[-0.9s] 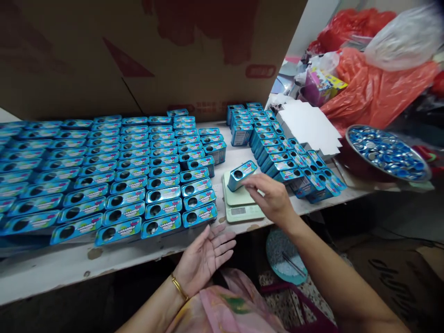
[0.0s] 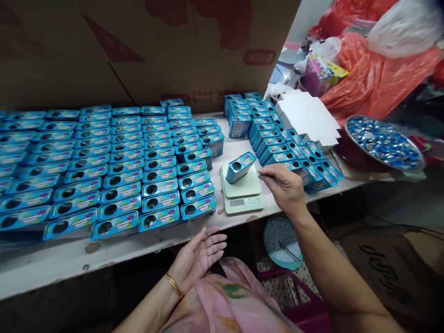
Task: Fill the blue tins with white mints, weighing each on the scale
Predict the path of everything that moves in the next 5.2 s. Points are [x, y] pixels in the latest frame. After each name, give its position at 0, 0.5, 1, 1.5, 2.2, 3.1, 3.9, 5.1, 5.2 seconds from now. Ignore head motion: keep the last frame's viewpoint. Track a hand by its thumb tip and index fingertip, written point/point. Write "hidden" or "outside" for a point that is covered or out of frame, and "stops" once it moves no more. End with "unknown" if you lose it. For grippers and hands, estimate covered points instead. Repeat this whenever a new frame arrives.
blue mint tin: [241, 167] [241, 167] [241, 167] [241, 167] [243, 178] [244, 176] [246, 175] [208, 231] [189, 231]
few white mints: hidden hidden hidden [222, 245] [227, 220] hidden hidden hidden hidden
left hand: [197, 233]/[209, 231] [197, 234]/[209, 231] [210, 237]/[218, 246] [217, 231]/[223, 239] [216, 206]/[227, 207] [222, 232]/[224, 222] [221, 244]/[226, 237] [187, 247]/[195, 250] [189, 244]/[194, 247]
right hand: [254, 178]/[249, 175] [236, 192]/[227, 188] [211, 265]/[205, 265] [238, 226]/[231, 219] [247, 181]/[243, 168] [240, 183]/[243, 170] [255, 219]/[248, 212] [215, 235]/[198, 221] [196, 242]/[181, 229]

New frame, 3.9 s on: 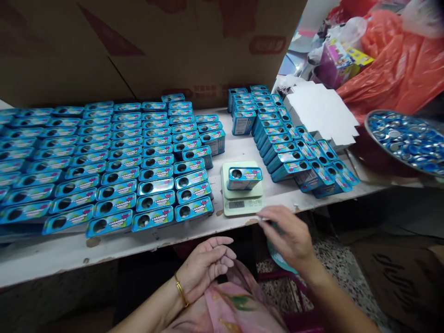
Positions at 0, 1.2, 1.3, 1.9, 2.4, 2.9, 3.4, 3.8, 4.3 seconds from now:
blue mint tin: [245, 178] [202, 237] [183, 234] [192, 228] stops
blue mint tin: [213, 142] [213, 142] [213, 142] [210, 139] [239, 177] [247, 175] [247, 175] [248, 174] [222, 142]
few white mints: hidden hidden hidden [180, 258] [190, 258] [197, 256] [201, 253] [203, 251] [195, 255]
left hand: [216, 251]/[222, 243] [181, 251]/[189, 253] [183, 248]/[188, 251] [177, 244]/[184, 246] [187, 247]/[194, 247] [193, 246]/[198, 245] [198, 241]/[202, 242] [199, 241]/[203, 242] [191, 240]/[197, 245]
right hand: [253, 228]/[245, 219] [207, 243]/[188, 227] [187, 248]/[171, 234] [200, 146]/[197, 145] [234, 179]/[228, 179] [269, 173]/[262, 168] [259, 180]/[260, 162] [248, 183]/[251, 159] [217, 144]/[214, 132]

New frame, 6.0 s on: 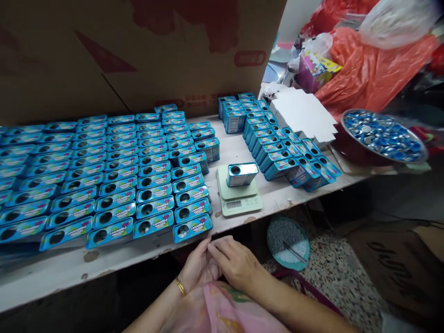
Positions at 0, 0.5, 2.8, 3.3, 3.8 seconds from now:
right hand: [206, 270]/[199, 254] [230, 246]/[223, 243] [237, 263]/[231, 256] [236, 262]/[230, 256] outside/[128, 322]

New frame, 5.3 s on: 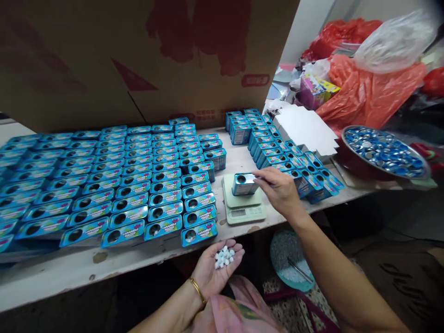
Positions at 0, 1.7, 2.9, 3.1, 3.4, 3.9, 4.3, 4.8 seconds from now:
blue mint tin: [246, 183] [225, 131] [205, 132] stops
blue mint tin: [241, 133] hidden [236, 133] [242, 158] [241, 184] stops
handful of white mints: [224, 257] [208, 261] [209, 262] [209, 262] [220, 259] [223, 262] [225, 257] [231, 243]
left hand: [217, 244]/[223, 244] [203, 245]/[206, 251] unknown
right hand: [248, 183]/[241, 177] [221, 135]/[215, 123] [230, 131]/[228, 134] [234, 156]/[233, 156] [230, 195]/[225, 187] [222, 271]/[217, 262] [226, 261]/[223, 256] [235, 221]/[228, 218]

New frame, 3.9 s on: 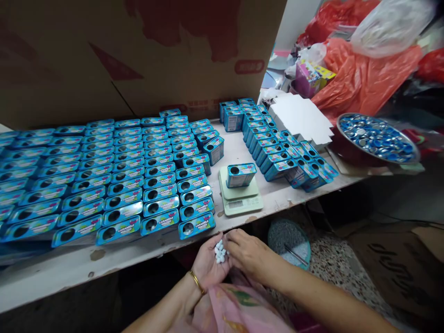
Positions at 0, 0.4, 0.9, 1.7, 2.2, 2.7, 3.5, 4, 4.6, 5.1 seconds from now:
blue mint tin: [241, 175] [241, 175] [241, 175] [241, 175] [241, 175] [238, 174] [206, 104] [197, 118] stops
blue mint tin: [234, 119] [234, 119] [234, 119] [234, 119] [234, 119] [234, 119] [227, 118] [223, 118] [240, 130] [240, 173]
handful of white mints: [221, 252] [223, 247] [229, 233] [227, 245] [225, 248] [224, 249] hidden hidden [211, 249] [221, 252]
left hand: [215, 237]/[221, 237] [218, 233]/[221, 235] [220, 222]/[227, 219] [223, 235]/[229, 233] [222, 234]/[227, 235] [220, 233]/[225, 238] unknown
right hand: [220, 260]/[215, 253] [224, 251]/[221, 247] [231, 212]/[224, 210] [259, 194]/[252, 189] [228, 250]/[219, 250] [236, 182]/[233, 163] [201, 104]/[195, 92] [202, 114]/[201, 112] [234, 133]/[232, 134] [221, 232]/[212, 226]

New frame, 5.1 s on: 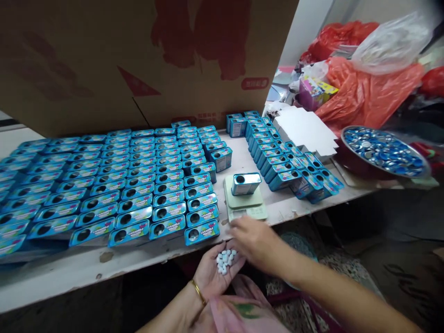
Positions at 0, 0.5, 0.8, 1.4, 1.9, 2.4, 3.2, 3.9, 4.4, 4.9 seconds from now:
handful of white mints: [225, 261] [226, 266] [228, 261] [238, 249] [235, 251] [233, 254] [230, 253] [229, 255] [231, 261] [234, 253]
left hand: [217, 245]/[224, 245] [223, 249]/[227, 254] [224, 245]/[228, 248] [230, 235]/[242, 234] [228, 237]/[240, 236] [228, 239]/[236, 237] [224, 239]/[237, 237] [222, 240]/[234, 238] [226, 240]/[241, 239] [227, 238]/[233, 239]
right hand: [226, 240]/[218, 233] [227, 272]/[223, 266] [231, 268]/[224, 260] [233, 178]/[228, 175] [244, 185]/[234, 181] [236, 262]/[229, 255] [233, 181]/[227, 178] [240, 215]/[228, 210] [232, 268]/[220, 255] [232, 252]/[226, 247]

